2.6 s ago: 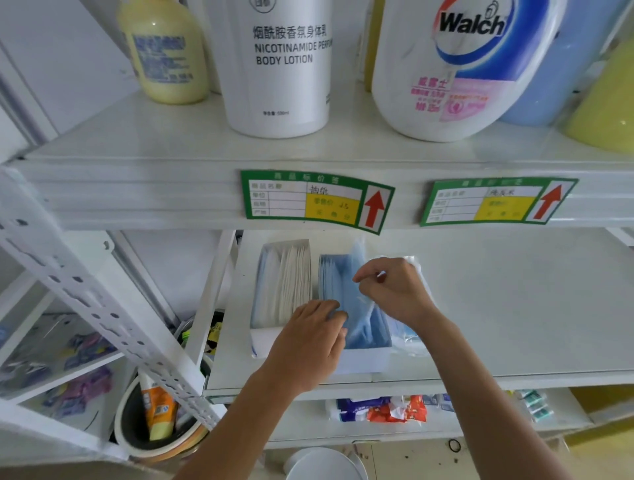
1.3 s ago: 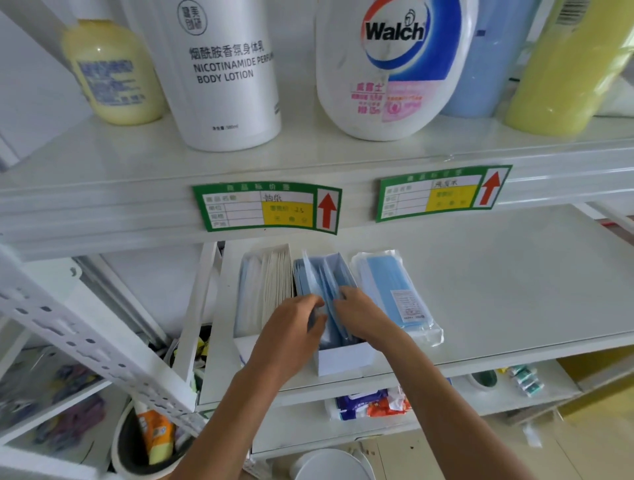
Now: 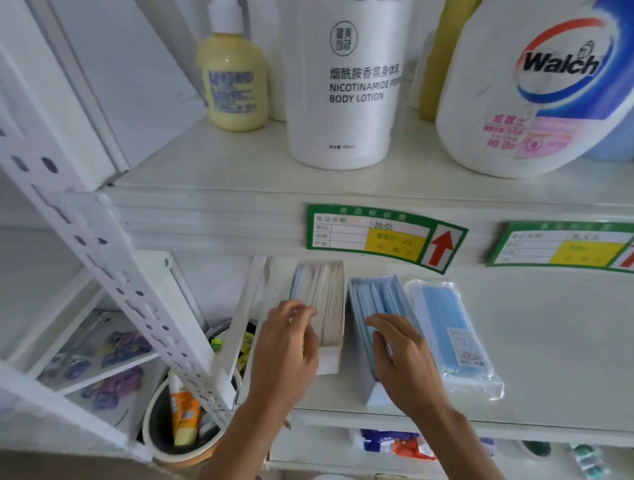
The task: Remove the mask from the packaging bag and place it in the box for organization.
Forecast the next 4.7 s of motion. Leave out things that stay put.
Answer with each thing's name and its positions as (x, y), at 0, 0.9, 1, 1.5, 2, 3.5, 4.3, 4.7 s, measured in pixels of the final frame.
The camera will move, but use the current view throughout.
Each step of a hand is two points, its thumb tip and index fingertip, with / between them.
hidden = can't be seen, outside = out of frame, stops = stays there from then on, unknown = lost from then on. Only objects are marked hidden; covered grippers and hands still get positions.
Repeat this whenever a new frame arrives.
small bunch of wrapped blue masks: (297, 284) (297, 284) (297, 284) (297, 284) (290, 295) (304, 294) stops
left hand: (307, 330)/(314, 317) (282, 325)/(290, 324) (285, 323)/(293, 324) (275, 333)/(283, 324) (274, 327)/(278, 314) (290, 318)/(287, 326) (283, 320)/(284, 313) (283, 308)/(282, 296)
right hand: (377, 335)/(366, 323) (300, 320)/(309, 321) (296, 314)/(309, 314) (307, 327)/(290, 294) (294, 316)/(302, 307) (307, 316)/(311, 319) (310, 307)/(317, 320) (310, 306)/(316, 320)

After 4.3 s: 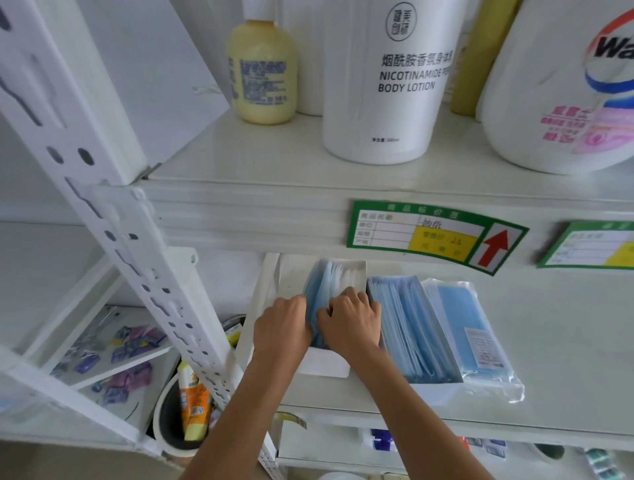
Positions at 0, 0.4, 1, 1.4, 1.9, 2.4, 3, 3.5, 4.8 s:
open box of blue masks: (413, 336) (413, 336) (413, 336) (413, 336) (413, 336) (413, 336) (413, 336) (413, 336) (394, 331)
small bunch of wrapped blue masks: (318, 297) (318, 295) (318, 306) (296, 296) (351, 307) (350, 314) (407, 310) (410, 308) hidden
left hand: (299, 318)/(300, 311) (300, 306)/(298, 294) (341, 345)/(317, 293) (273, 301)/(276, 282) (325, 317)/(329, 294) (321, 329)/(328, 309) (400, 311)/(397, 294) (428, 366)/(430, 314) (326, 332)/(314, 299)
right hand: (327, 306)/(333, 318) (327, 304)/(332, 319) (325, 284)/(332, 310) (436, 303)/(425, 307) (384, 335)/(399, 308) (406, 335)/(389, 319) (405, 332)/(406, 341) (422, 331)/(419, 348) (416, 329)/(419, 310)

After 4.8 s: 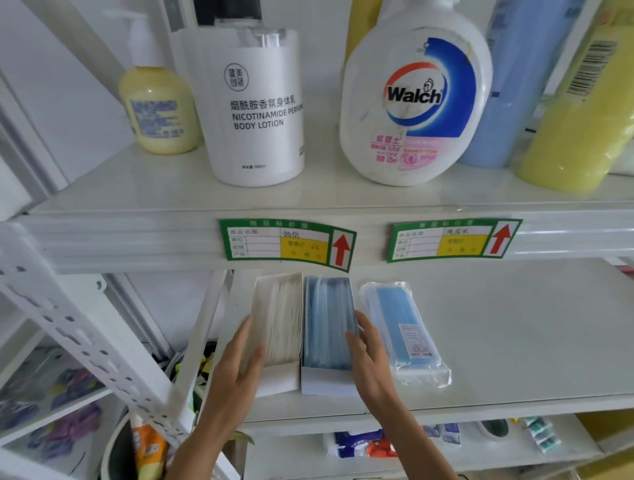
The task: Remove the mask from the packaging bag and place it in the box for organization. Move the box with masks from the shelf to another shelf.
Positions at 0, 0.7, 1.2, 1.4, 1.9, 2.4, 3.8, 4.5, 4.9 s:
open box of white masks: (274, 332) (265, 338) (416, 401) outside outside outside outside outside outside
open box of blue masks: (330, 335) (330, 342) (491, 442) outside outside outside outside outside outside
left hand: (263, 344)/(252, 314) (241, 353)/(245, 348) (369, 409)/(372, 385) (500, 462)/(494, 438) outside outside outside outside outside
right hand: (349, 330)/(353, 312) (350, 352)/(357, 335) outside/(514, 436) outside unknown

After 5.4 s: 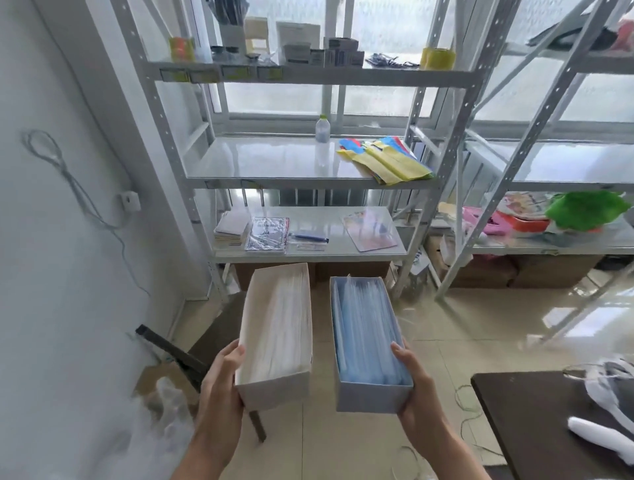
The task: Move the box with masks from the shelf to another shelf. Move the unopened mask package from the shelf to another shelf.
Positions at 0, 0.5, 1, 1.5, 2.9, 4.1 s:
open box of white masks: (276, 335) (276, 234) (295, 183) (285, 154) (221, 148) (219, 128)
open box of blue masks: (369, 341) (339, 230) (339, 181) (325, 146) (245, 140) (243, 136)
left hand: (245, 349)/(253, 337) (255, 240)/(263, 243) (279, 186)/(282, 191) (274, 157)/(275, 164) (211, 148)/(209, 157) (249, 126)/(247, 122)
right hand: (388, 349)/(379, 334) (354, 238)/(351, 238) (350, 185)/(349, 192) (333, 151)/(329, 159) (252, 139)/(254, 149) (276, 132)/(283, 134)

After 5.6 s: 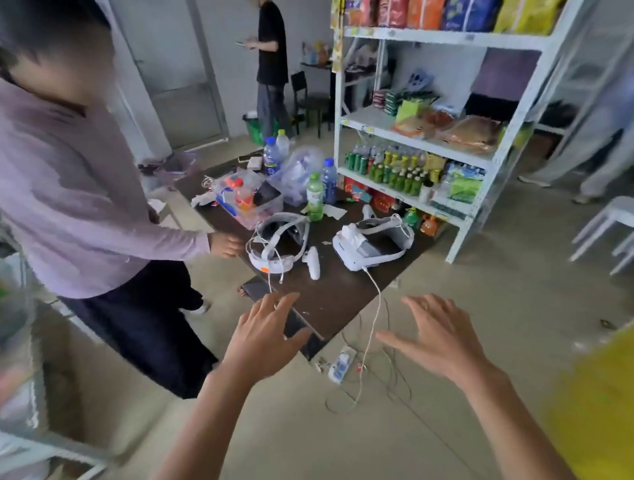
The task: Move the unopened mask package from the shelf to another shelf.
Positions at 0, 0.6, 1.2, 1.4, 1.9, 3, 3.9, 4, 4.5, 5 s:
left hand: (310, 325)/(297, 289) (477, 278)/(467, 251) (570, 223)/(554, 207) (612, 207)/(589, 198) outside/(625, 177) outside outside outside outside outside
right hand: (379, 331)/(402, 297) (510, 295)/(539, 286) (611, 237)/outside outside outside outside outside outside outside outside

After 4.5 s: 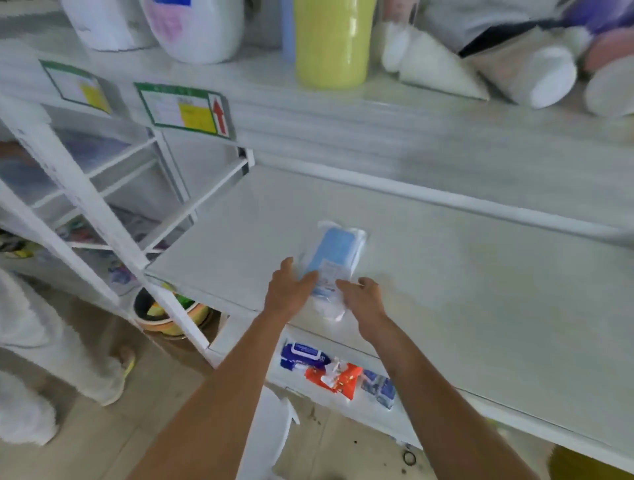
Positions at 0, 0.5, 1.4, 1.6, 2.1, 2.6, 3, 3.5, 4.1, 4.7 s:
sealed pack of blue masks: (334, 265) (388, 308) hidden hidden hidden hidden hidden hidden hidden hidden
left hand: (317, 270)/(294, 262) (377, 328)/(368, 318) unknown
right hand: (334, 282)/(357, 282) (373, 320)/(386, 324) unknown

